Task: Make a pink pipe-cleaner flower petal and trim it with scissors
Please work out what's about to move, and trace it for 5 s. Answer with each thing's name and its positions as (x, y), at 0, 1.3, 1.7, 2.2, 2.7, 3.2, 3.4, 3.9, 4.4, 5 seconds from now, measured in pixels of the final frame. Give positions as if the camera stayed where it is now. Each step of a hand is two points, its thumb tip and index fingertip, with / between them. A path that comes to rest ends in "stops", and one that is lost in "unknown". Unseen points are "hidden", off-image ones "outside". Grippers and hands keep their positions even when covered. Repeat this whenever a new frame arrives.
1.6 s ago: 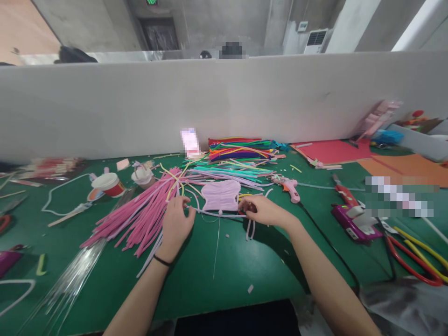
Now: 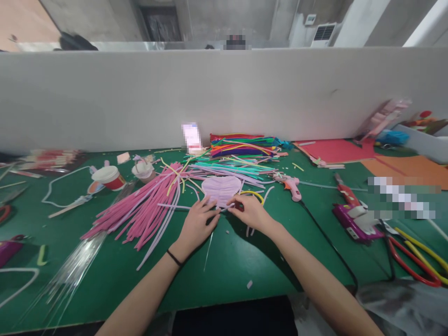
left hand: (218, 217)/(222, 214) (204, 214)/(213, 213) (209, 217)/(214, 212) (209, 215)/(216, 204) (209, 212)/(216, 204) (212, 220)/(209, 222) (211, 220)/(208, 222) (184, 209)/(183, 210) (185, 204)/(184, 198) (192, 206)/(190, 210)
right hand: (230, 210)/(227, 207) (228, 203)/(226, 202) (222, 217)/(221, 215) (224, 213)/(223, 213) (220, 214)/(221, 214) (220, 215)/(222, 213) (220, 216)/(222, 213) (220, 211)/(222, 212) (221, 207)/(222, 208) (222, 209)/(219, 209)

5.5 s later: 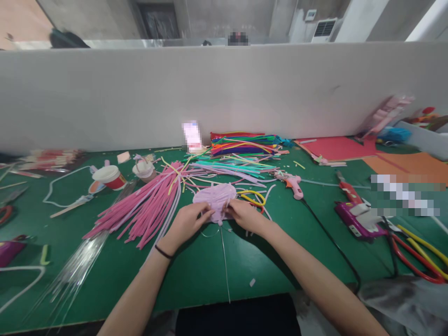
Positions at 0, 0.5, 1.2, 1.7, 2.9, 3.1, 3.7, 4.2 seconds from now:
light pink pipe-cleaner petal on wire stem: (215, 200) (214, 199) (212, 200) (212, 199) (213, 197) (213, 194) stops
left hand: (213, 213)/(211, 218) (215, 223)/(218, 220) (211, 217)/(212, 217) (214, 209)/(211, 216) (204, 203)/(203, 203) (200, 200)/(198, 202) (198, 199)/(194, 206) (198, 198)/(197, 197)
right hand: (227, 210)/(224, 213) (225, 209)/(224, 214) (219, 213)/(220, 215) (218, 211)/(215, 206) (232, 194)/(234, 199) (236, 192)/(237, 197) (240, 187)/(241, 191) (236, 189)/(242, 191)

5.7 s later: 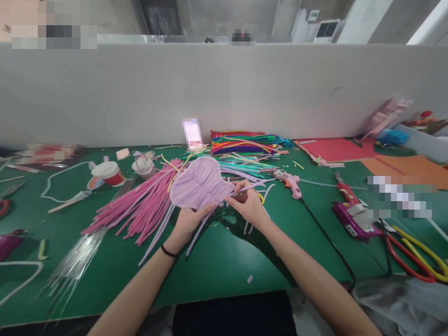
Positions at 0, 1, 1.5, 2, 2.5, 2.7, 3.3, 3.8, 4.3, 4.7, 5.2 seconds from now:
right hand: (226, 198)/(236, 193) (220, 201)/(224, 204) (221, 204)/(219, 199) (221, 203)/(221, 203) (219, 203)/(222, 205) (219, 204)/(221, 206) (223, 197)/(226, 201) (242, 182)/(239, 183) (229, 195)/(229, 186) (237, 185)/(234, 184) (233, 190)/(230, 196)

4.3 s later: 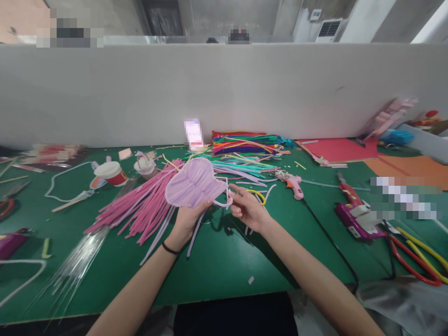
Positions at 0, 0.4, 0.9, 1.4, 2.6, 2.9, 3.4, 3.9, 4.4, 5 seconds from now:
light pink pipe-cleaner petal on wire stem: (194, 184) (195, 183) (202, 187) stops
left hand: (213, 201)/(204, 187) (213, 201)/(208, 193) (212, 204)/(210, 201) (215, 204)/(214, 199) (219, 204)/(212, 187) stops
right hand: (230, 195)/(230, 187) (238, 185)/(235, 184) (234, 190)/(231, 197) (239, 184)/(242, 194) (229, 192)/(232, 196) (223, 203)/(231, 194) (229, 193)/(236, 193) (232, 191)/(235, 193) (236, 186)/(229, 194) (233, 188)/(232, 191)

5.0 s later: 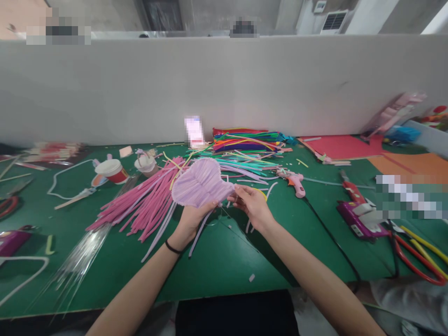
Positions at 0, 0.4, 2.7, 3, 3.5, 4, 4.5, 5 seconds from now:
light pink pipe-cleaner petal on wire stem: (200, 184) (200, 184) hidden (189, 186) (183, 185) (177, 193) (177, 199) (175, 192)
right hand: (234, 186)/(233, 189) (238, 183)/(233, 184) (217, 212)/(215, 206) (217, 210)/(217, 207) (209, 224)/(223, 233) (211, 209)/(211, 213) (214, 207)/(213, 213) (217, 207)/(212, 206)

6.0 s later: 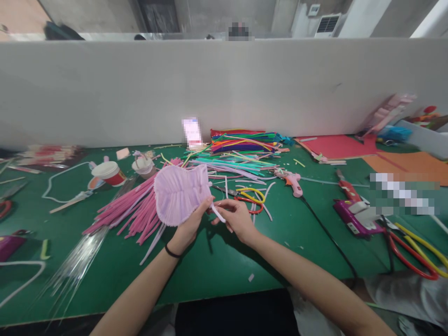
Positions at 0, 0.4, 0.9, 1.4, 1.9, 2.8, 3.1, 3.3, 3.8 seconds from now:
light pink pipe-cleaner petal on wire stem: (181, 193) (184, 193) (182, 193) (182, 194) (187, 190) (196, 193) (201, 195) (201, 195) (191, 189)
left hand: (212, 199)/(215, 202) (212, 198)/(214, 201) (213, 200)/(215, 204) (207, 196)/(215, 197) (203, 195)/(202, 207) (212, 211)/(210, 216) (217, 218)/(217, 216) (219, 217)/(220, 212) (193, 196)/(195, 187)
right hand: (212, 208)/(211, 206) (211, 211)/(209, 206) (212, 209)/(212, 209) (213, 209)/(216, 214) (218, 200)/(212, 205) (230, 193)/(226, 198) (228, 202)/(226, 202) (228, 200)/(228, 202) (239, 193)/(234, 182)

